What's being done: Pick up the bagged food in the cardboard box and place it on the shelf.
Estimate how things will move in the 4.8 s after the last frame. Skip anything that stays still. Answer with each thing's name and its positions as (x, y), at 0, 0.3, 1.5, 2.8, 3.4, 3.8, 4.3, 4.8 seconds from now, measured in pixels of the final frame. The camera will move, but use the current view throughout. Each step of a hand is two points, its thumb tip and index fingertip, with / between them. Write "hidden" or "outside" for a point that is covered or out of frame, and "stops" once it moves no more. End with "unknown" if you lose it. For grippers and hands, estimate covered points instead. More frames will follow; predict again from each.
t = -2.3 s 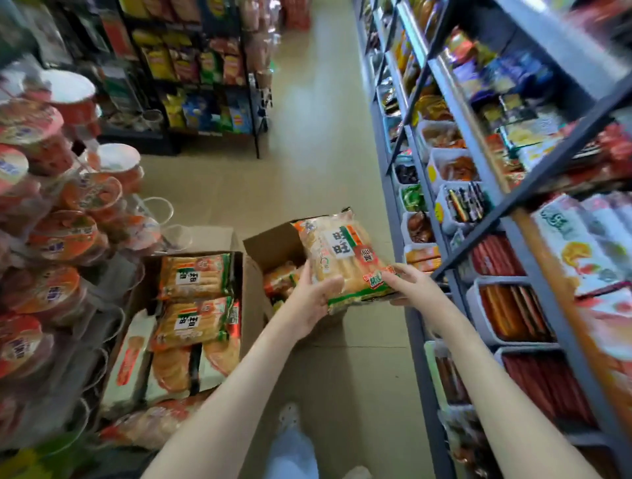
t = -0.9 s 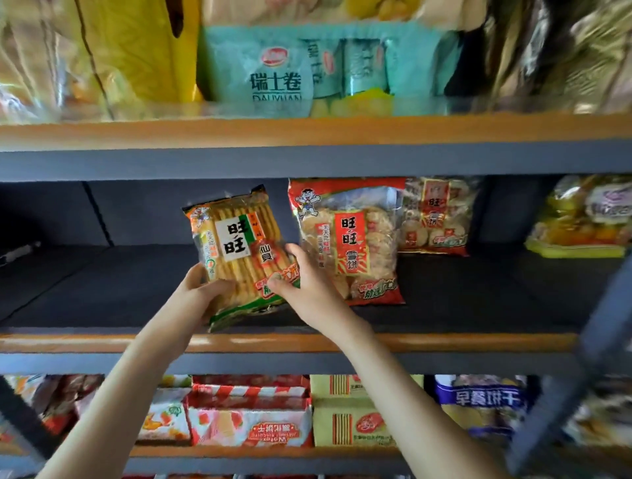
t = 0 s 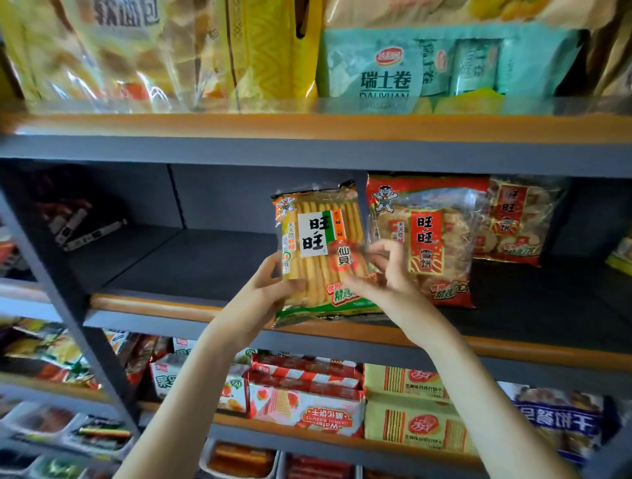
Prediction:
Want Want senbei rice cracker bag: (324, 254) (356, 247) (322, 204) hidden hidden hidden hidden hidden
left hand: (310, 287)/(303, 255) (330, 284)/(324, 248) (305, 230)/(329, 202) outside unknown
right hand: (342, 282)/(364, 253) (368, 280)/(389, 240) (313, 262)/(326, 232) outside unknown

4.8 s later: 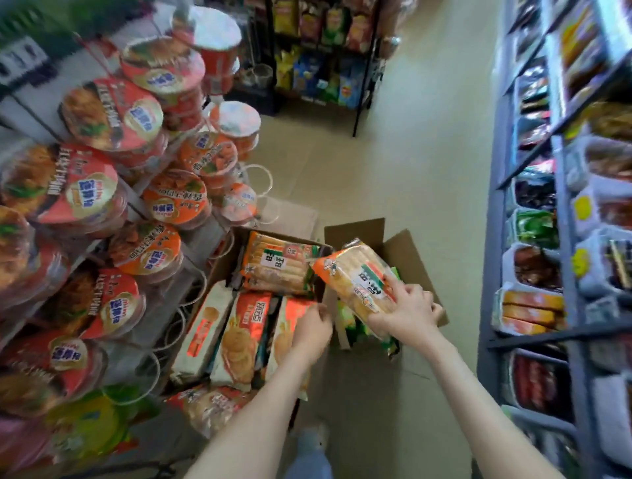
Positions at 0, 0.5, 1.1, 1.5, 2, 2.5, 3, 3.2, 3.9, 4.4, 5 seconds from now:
Want Want senbei rice cracker bag: (359, 283) outside hidden hidden hidden hidden hidden hidden hidden hidden hidden
left hand: (326, 316)/(326, 309) outside unknown
right hand: (369, 313)/(385, 268) outside unknown

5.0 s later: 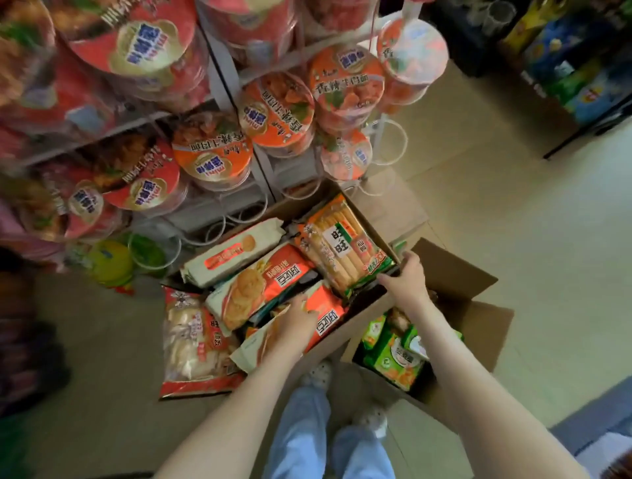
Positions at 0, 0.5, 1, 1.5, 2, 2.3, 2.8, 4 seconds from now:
red Want Want snow cracker bag: (197, 344) (197, 344) (197, 344) (193, 339) (165, 369) (209, 391) hidden hidden
left hand: (312, 311)/(310, 297) (315, 291)/(297, 278) (246, 291)/(232, 274) (196, 329)/(161, 313) (153, 341)/(113, 324) (188, 359)/(161, 313) unknown
right hand: (378, 276)/(404, 254) (355, 258)/(376, 246) (324, 276)/(342, 252) (253, 326)/(264, 305) (220, 335)/(237, 328) (259, 371)/(259, 381) unknown

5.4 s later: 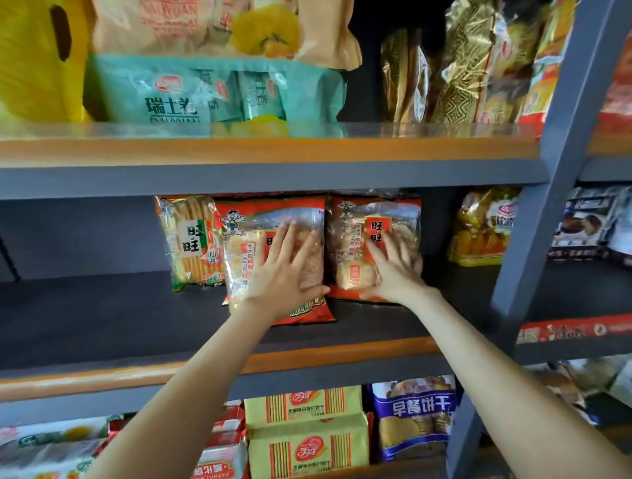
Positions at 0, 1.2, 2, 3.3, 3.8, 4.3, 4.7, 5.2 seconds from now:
left hand: (330, 285)/(310, 229) (268, 294)/(256, 259) unknown
right hand: (357, 295)/(368, 235) (320, 265)/(320, 249) unknown

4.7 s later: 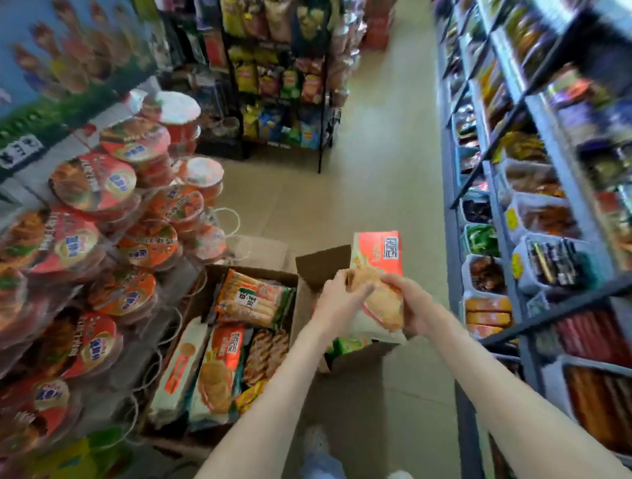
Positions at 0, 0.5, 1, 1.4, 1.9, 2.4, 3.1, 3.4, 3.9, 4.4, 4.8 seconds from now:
orange and cream biscuit pack: (377, 286) outside outside outside outside outside outside outside outside stops
left hand: (374, 283)/(354, 272) outside outside outside outside outside outside outside outside outside (318, 353)/(328, 351)
right hand: (375, 275)/(371, 278) outside outside outside outside outside outside outside outside outside/(631, 279) (371, 324)/(366, 323)

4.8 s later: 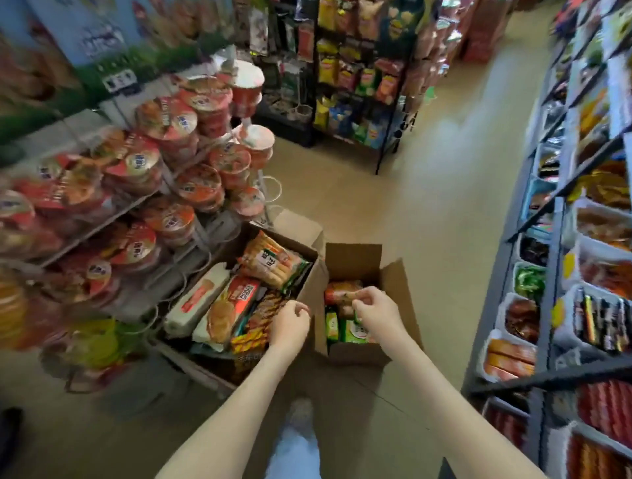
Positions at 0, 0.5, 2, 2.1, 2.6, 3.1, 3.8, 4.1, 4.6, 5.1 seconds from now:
orange and cream biscuit pack: (228, 311) (223, 296) (328, 265) (371, 264) outside outside hidden hidden hidden hidden
left hand: (302, 311)/(311, 312) (224, 317)/(203, 315) (338, 290)/(309, 251) (379, 274)/(356, 243) outside outside unknown
right hand: (356, 300)/(353, 297) (291, 314)/(294, 313) (319, 260)/(332, 266) (366, 259)/(376, 261) outside outside unknown

